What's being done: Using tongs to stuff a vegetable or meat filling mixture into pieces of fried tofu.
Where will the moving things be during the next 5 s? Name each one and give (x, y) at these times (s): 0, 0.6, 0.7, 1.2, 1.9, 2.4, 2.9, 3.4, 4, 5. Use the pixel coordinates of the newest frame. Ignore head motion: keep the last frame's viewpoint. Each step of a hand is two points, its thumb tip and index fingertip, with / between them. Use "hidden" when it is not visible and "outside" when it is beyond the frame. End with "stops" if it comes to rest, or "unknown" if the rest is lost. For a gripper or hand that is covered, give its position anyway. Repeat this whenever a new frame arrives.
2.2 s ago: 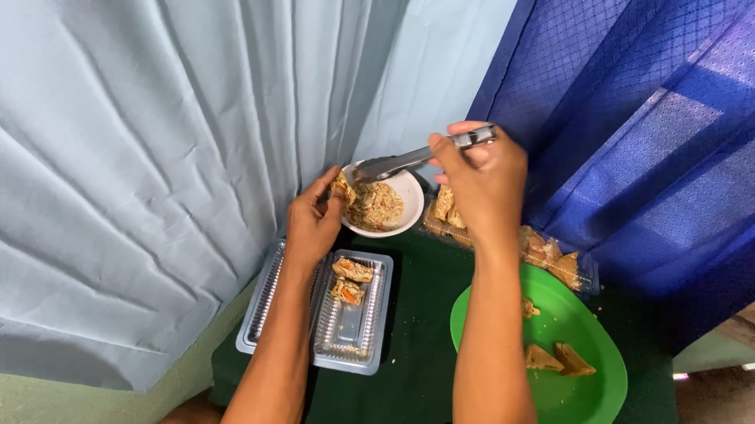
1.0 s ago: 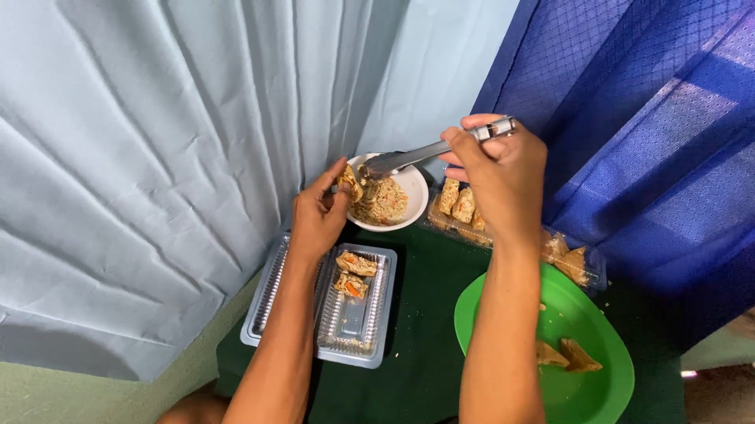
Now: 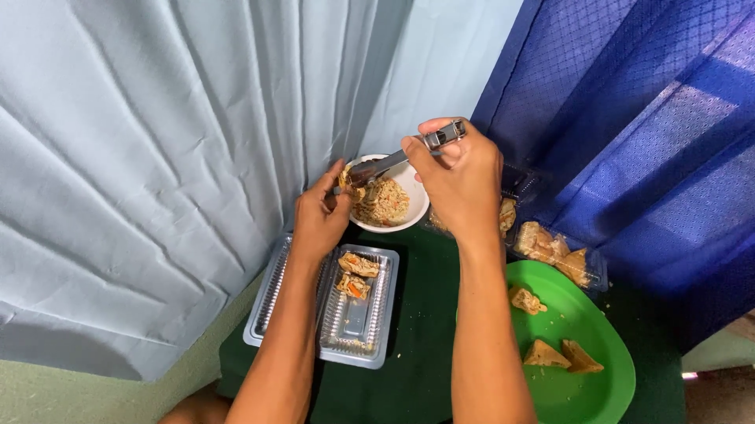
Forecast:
metal tongs: (403, 154) (399, 151) (400, 156) (439, 147) (432, 179) (417, 168) (430, 155) (422, 164) (417, 183) (440, 157)
right hand: (409, 146)/(422, 136) (404, 145)/(414, 133) (405, 147)/(415, 135) (449, 134)/(462, 124) (436, 164)/(448, 164) (424, 154)/(432, 151) (440, 143)/(448, 137) (429, 152)/(442, 146) (430, 162)/(442, 166) (448, 146)/(457, 140)

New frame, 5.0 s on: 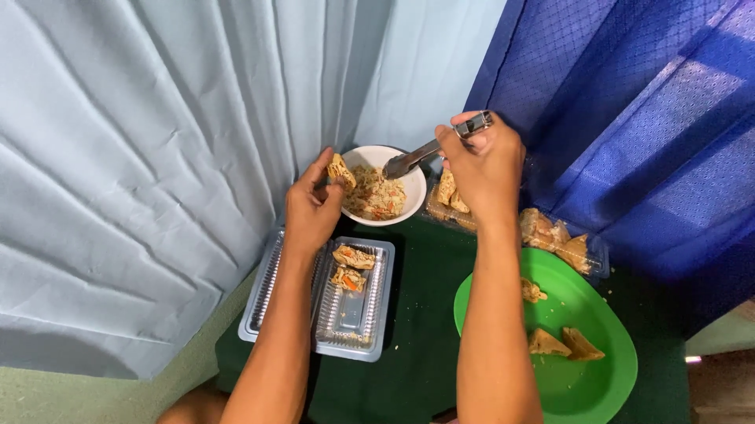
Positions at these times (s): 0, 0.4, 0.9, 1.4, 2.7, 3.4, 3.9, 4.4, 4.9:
metal tongs: (434, 146) (427, 151) (420, 159) (436, 137) (402, 139) (436, 146) (417, 151) (427, 135) (406, 141)
right hand: (442, 134)/(451, 127) (433, 140)/(441, 134) (428, 146)/(438, 140) (452, 121)/(461, 114) (408, 130)/(420, 119) (445, 129)/(457, 125) (425, 137)/(433, 133) (449, 113)/(460, 111) (417, 127)/(429, 120)

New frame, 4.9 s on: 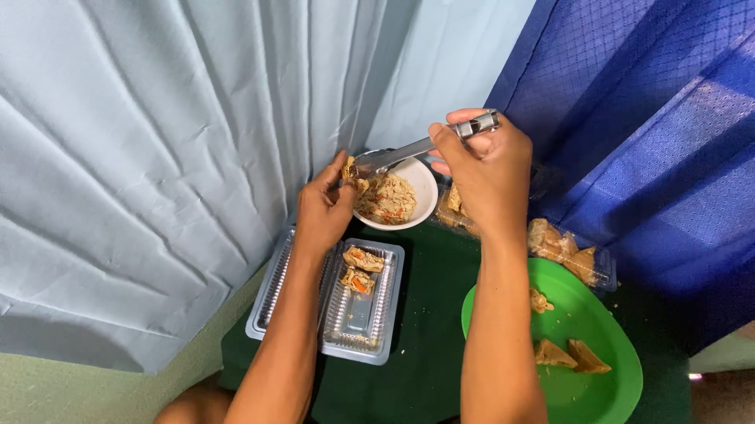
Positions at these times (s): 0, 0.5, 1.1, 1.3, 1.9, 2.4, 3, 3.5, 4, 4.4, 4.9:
metal tongs: (425, 145) (418, 142) (417, 155) (428, 154) (436, 164) (460, 140) (423, 140) (429, 138) (447, 136) (439, 140) (446, 140)
left hand: (345, 191)/(344, 156) (344, 192)/(345, 157) (345, 189)/(344, 153) (345, 189)/(344, 152) (345, 188)/(344, 153) (346, 188)/(344, 152) (345, 187)/(343, 153) (350, 179)/(341, 143) (357, 179)/(351, 148) stops
right hand: (436, 132)/(449, 125) (427, 132)/(440, 124) (422, 143)/(437, 136) (436, 143)/(444, 135) (445, 150)/(452, 146) (474, 125)/(486, 123) (433, 127)/(446, 122) (440, 126)/(453, 120) (460, 121)/(473, 113) (447, 129)/(461, 118) (460, 124)/(476, 114)

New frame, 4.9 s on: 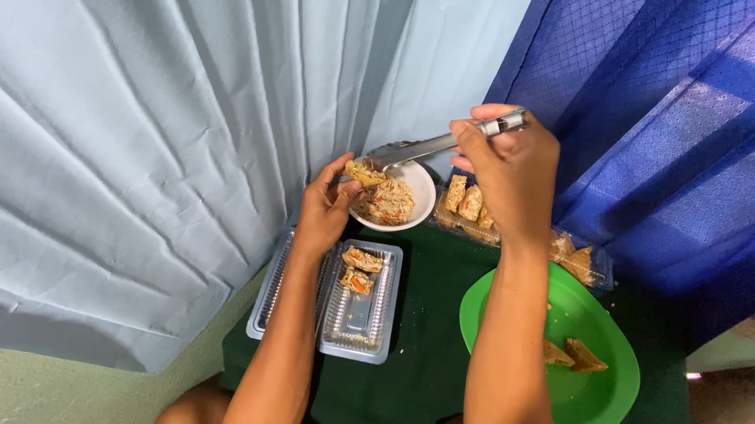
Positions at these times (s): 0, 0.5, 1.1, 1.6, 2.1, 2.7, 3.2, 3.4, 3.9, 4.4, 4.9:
metal tongs: (444, 143) (417, 161) (410, 175) (413, 170) (442, 160) (440, 164) (462, 141) (446, 147) (445, 146) (444, 149) (439, 151)
right hand: (458, 126)/(473, 117) (422, 149)/(437, 141) (417, 159)/(429, 157) (420, 154)/(431, 143) (449, 145)/(458, 139) (448, 151)/(458, 145) (481, 127)/(495, 120) (462, 132)/(471, 121) (464, 130)/(476, 121) (461, 136)/(470, 124) (457, 139)/(469, 125)

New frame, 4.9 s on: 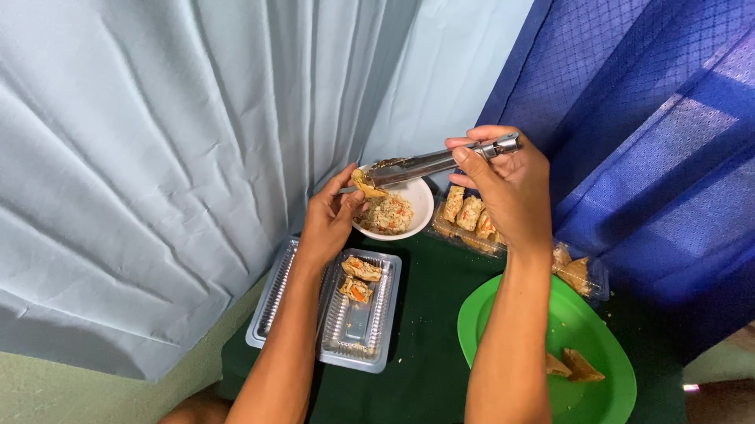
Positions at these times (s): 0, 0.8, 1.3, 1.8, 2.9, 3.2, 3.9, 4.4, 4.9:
metal tongs: (440, 160) (441, 158) (438, 159) (445, 159) (440, 153) (452, 166) (429, 190) (433, 168) (445, 168)
right hand: (457, 149)/(469, 135) (458, 147)/(473, 133) (449, 150)/(466, 134) (457, 150)/(472, 135) (459, 147)/(475, 130) (461, 150)/(477, 145) (439, 169)/(451, 170) (437, 157)/(450, 150) (453, 154)/(464, 149)

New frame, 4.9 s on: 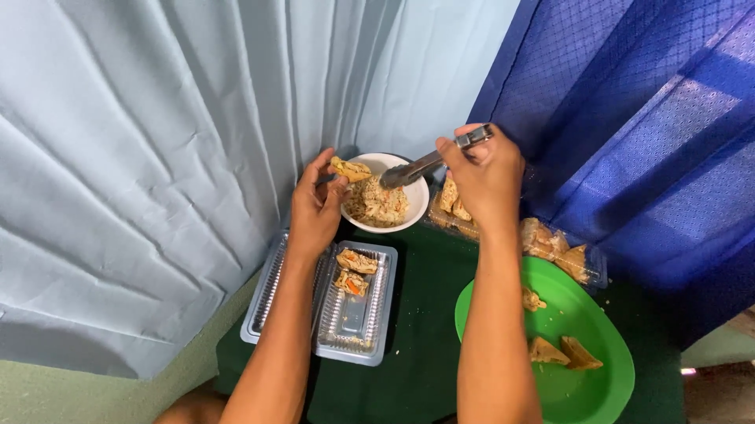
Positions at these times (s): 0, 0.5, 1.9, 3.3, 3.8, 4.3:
metal tongs: (435, 158) (417, 169) (449, 142) (431, 153) (432, 154) (440, 149)
fried tofu piece: (349, 170) (351, 170) (360, 177) stops
left hand: (342, 179)/(330, 149) (343, 181)/(331, 150) (351, 185)/(341, 152) (353, 187)/(346, 158) (365, 194)/(351, 160) (363, 195)/(349, 166)
right hand: (444, 144)/(454, 138) (421, 156)/(431, 149) (469, 131)/(479, 119) (462, 131)/(470, 127) (459, 132)/(467, 130) (474, 130)/(478, 128)

